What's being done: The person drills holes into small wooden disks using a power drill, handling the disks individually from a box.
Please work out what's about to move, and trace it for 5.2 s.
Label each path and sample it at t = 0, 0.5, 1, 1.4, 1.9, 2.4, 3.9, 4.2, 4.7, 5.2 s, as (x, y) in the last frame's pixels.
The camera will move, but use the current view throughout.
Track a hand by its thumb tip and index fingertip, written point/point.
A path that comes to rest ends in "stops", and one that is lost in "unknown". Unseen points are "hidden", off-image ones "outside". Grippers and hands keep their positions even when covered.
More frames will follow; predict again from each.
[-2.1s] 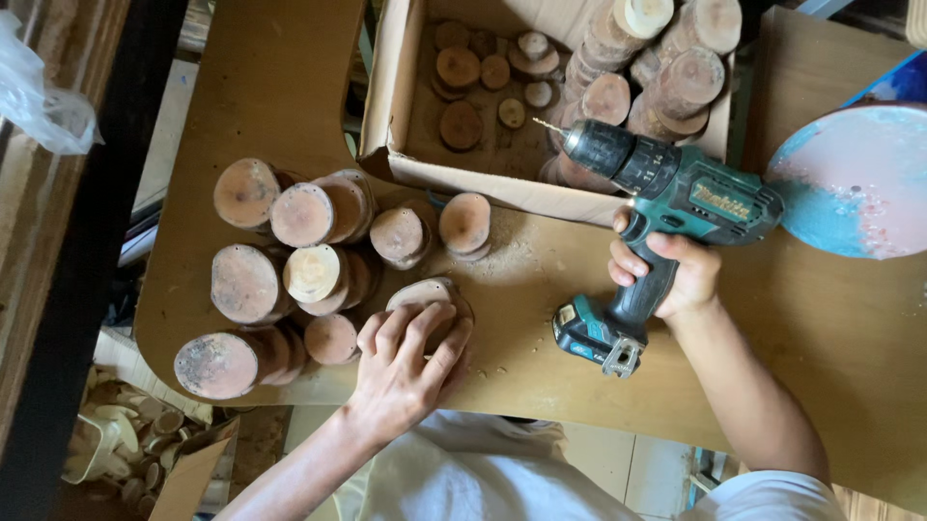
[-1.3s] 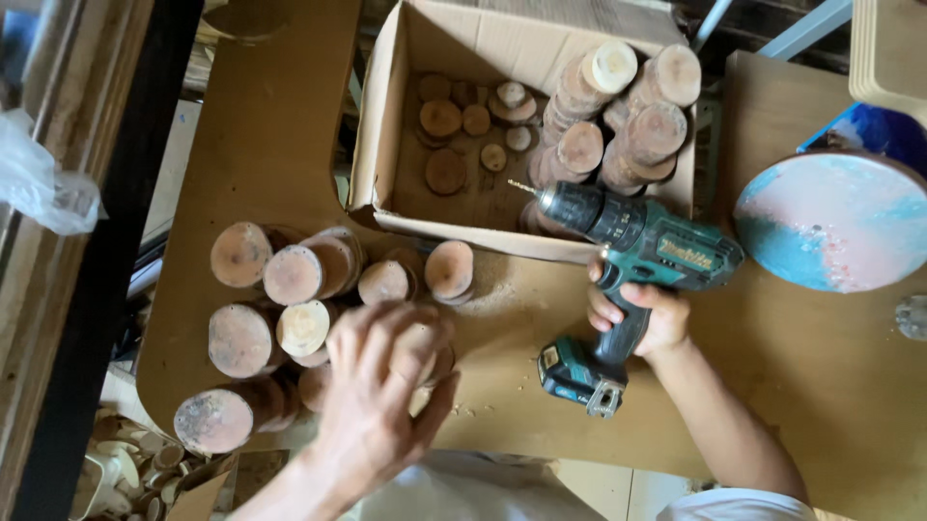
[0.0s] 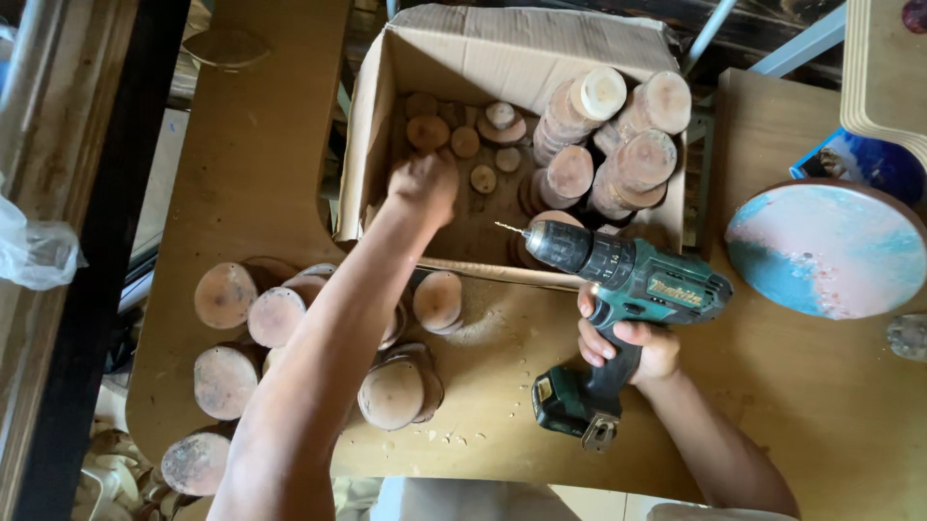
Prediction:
teal cordless power drill: (643, 287) (644, 291) (628, 295) (626, 299) (646, 342) (660, 375) (634, 362) stops
large reddish wooden disk: hidden (425, 211) (397, 259) (412, 271) (416, 303) (451, 296) (442, 298) stops
left hand: (437, 205)/(437, 175) (373, 205)/(432, 164) (369, 254)/(401, 207) (397, 268)/(395, 288) (378, 299)/(441, 248) (452, 300)/(475, 274) (461, 312)/(457, 309) (461, 307)/(461, 306) (456, 300)/(464, 280) (458, 303)/(459, 298)
right hand: (620, 333)/(593, 308) (624, 335)/(593, 310) (616, 334)/(571, 303) (615, 347)/(569, 325) (616, 401)/(586, 362) (619, 430)/(589, 386) (589, 420)/(563, 381) stops

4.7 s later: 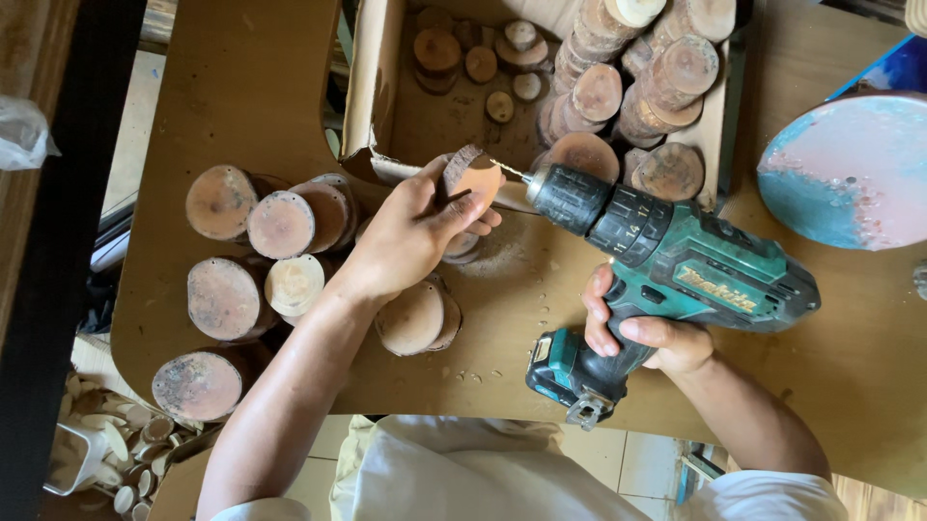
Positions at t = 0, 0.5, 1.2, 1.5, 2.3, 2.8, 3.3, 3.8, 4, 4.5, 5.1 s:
left hand: (486, 193)/(492, 180) (489, 195)/(487, 196) (488, 198)/(480, 198) (485, 200)/(490, 181) (479, 209)/(474, 190) (479, 210)/(470, 175) (480, 214)/(471, 172) (479, 211)/(466, 172) (478, 212)/(463, 174) (474, 210)/(460, 166) (477, 213)/(461, 162)

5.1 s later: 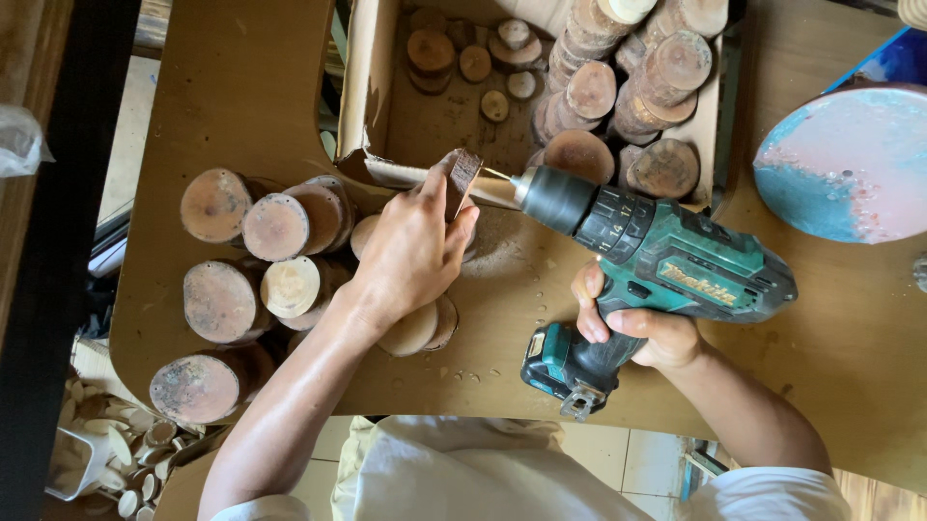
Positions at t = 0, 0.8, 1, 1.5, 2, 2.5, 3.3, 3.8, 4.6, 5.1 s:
teal cordless power drill: (662, 260) (663, 261) (661, 261) (657, 242) stops

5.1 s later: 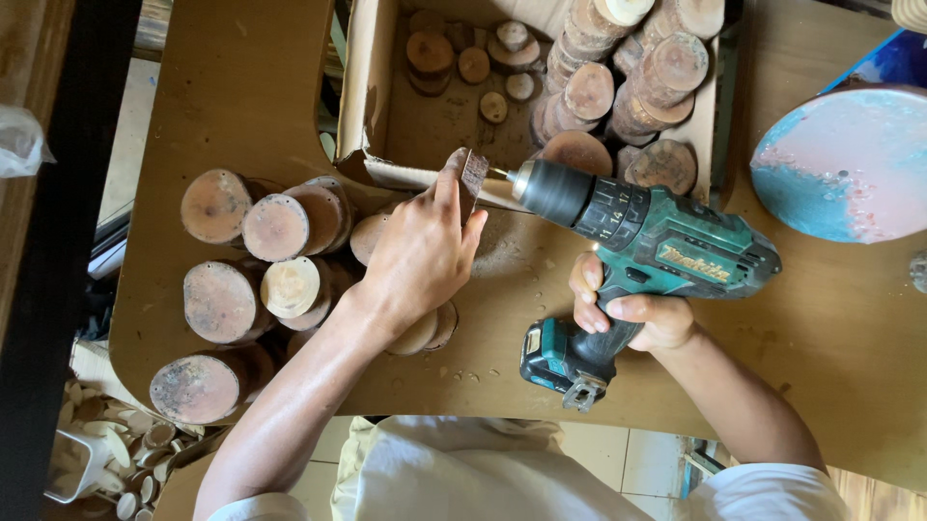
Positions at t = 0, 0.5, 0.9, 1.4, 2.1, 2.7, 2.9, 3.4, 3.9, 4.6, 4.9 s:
teal cordless power drill: (655, 247) (654, 249) (655, 250) (654, 250) (645, 230) (637, 220) (637, 221) (633, 221) (625, 227) (631, 229) (633, 230)
right hand: (613, 316)/(595, 285) (612, 317)/(593, 286) (610, 316)/(592, 287) (610, 316)/(592, 287) (612, 303)/(589, 276) (613, 294)/(587, 266) (613, 294)/(587, 266) (607, 296)/(582, 268) stops

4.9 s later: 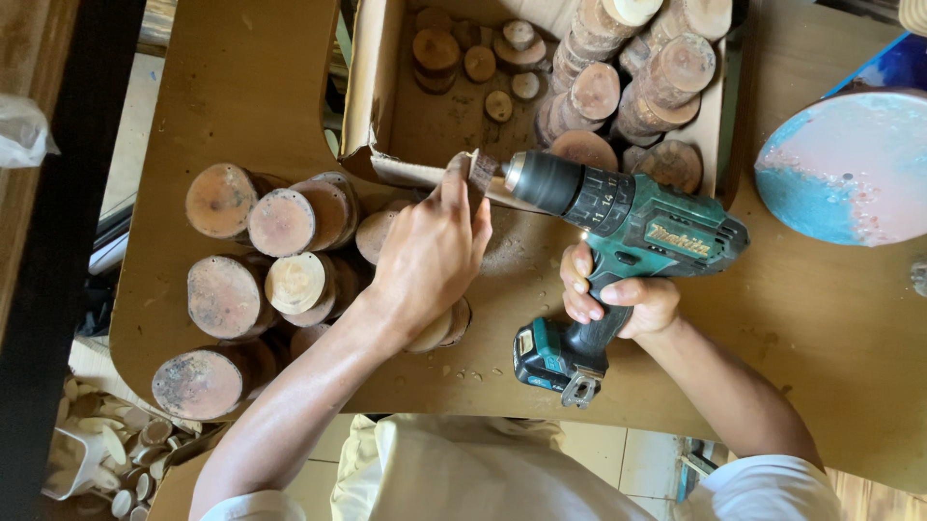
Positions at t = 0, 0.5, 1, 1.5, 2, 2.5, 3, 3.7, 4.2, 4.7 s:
teal cordless power drill: (639, 230) (638, 232) (638, 232) (647, 233) (657, 205) (653, 196) stops
large reddish wooden disk: (479, 182) (471, 179) (461, 177) (420, 165) (493, 221) (452, 191) (464, 224) (453, 219) stops
left hand: (478, 207)/(461, 162) (471, 207)/(451, 162) (460, 203)/(440, 157) (431, 189)/(408, 135) (492, 234)/(509, 211) (454, 201)/(434, 150) (456, 228)/(452, 195) (463, 225)/(444, 188) outside (439, 73)/(452, 54)
right hand: (609, 302)/(583, 272) (608, 304)/(583, 272) (608, 304)/(584, 272) (617, 303)/(587, 269) (631, 259)/(589, 217) (631, 242)/(587, 213) (630, 248)/(581, 207) (630, 248)/(584, 213) (629, 241)/(588, 214) (632, 240)/(588, 214)

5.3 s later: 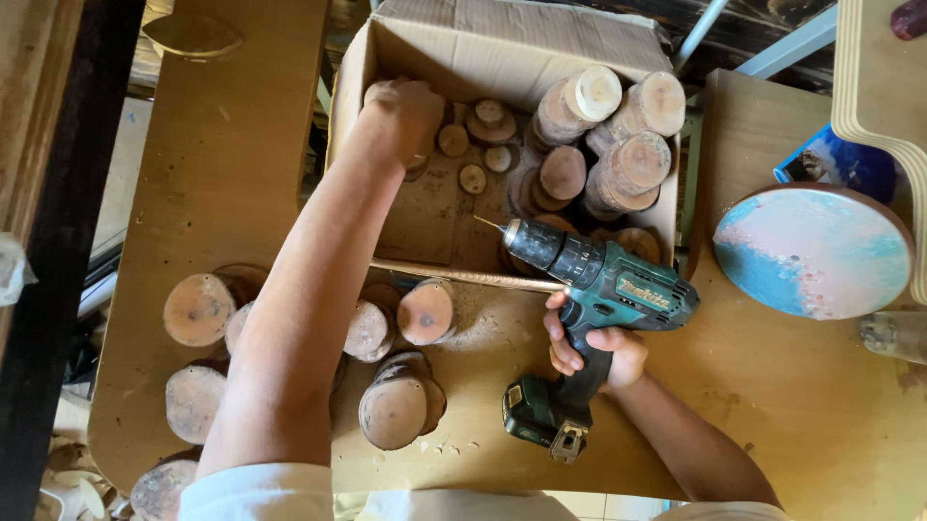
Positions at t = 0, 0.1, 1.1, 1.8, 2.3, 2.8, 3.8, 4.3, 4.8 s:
small pale wooden disk: hidden hidden hidden hidden hidden (471, 142) (466, 377) (457, 306) (446, 276)
left hand: (413, 152)/(417, 135) (410, 151)/(409, 150) (444, 146)/(462, 130) (419, 137)/(444, 118) (423, 134)/(437, 105) (462, 137)/(475, 131) (474, 400)/(487, 373) (462, 319)/(463, 305) (455, 295)/(444, 276)

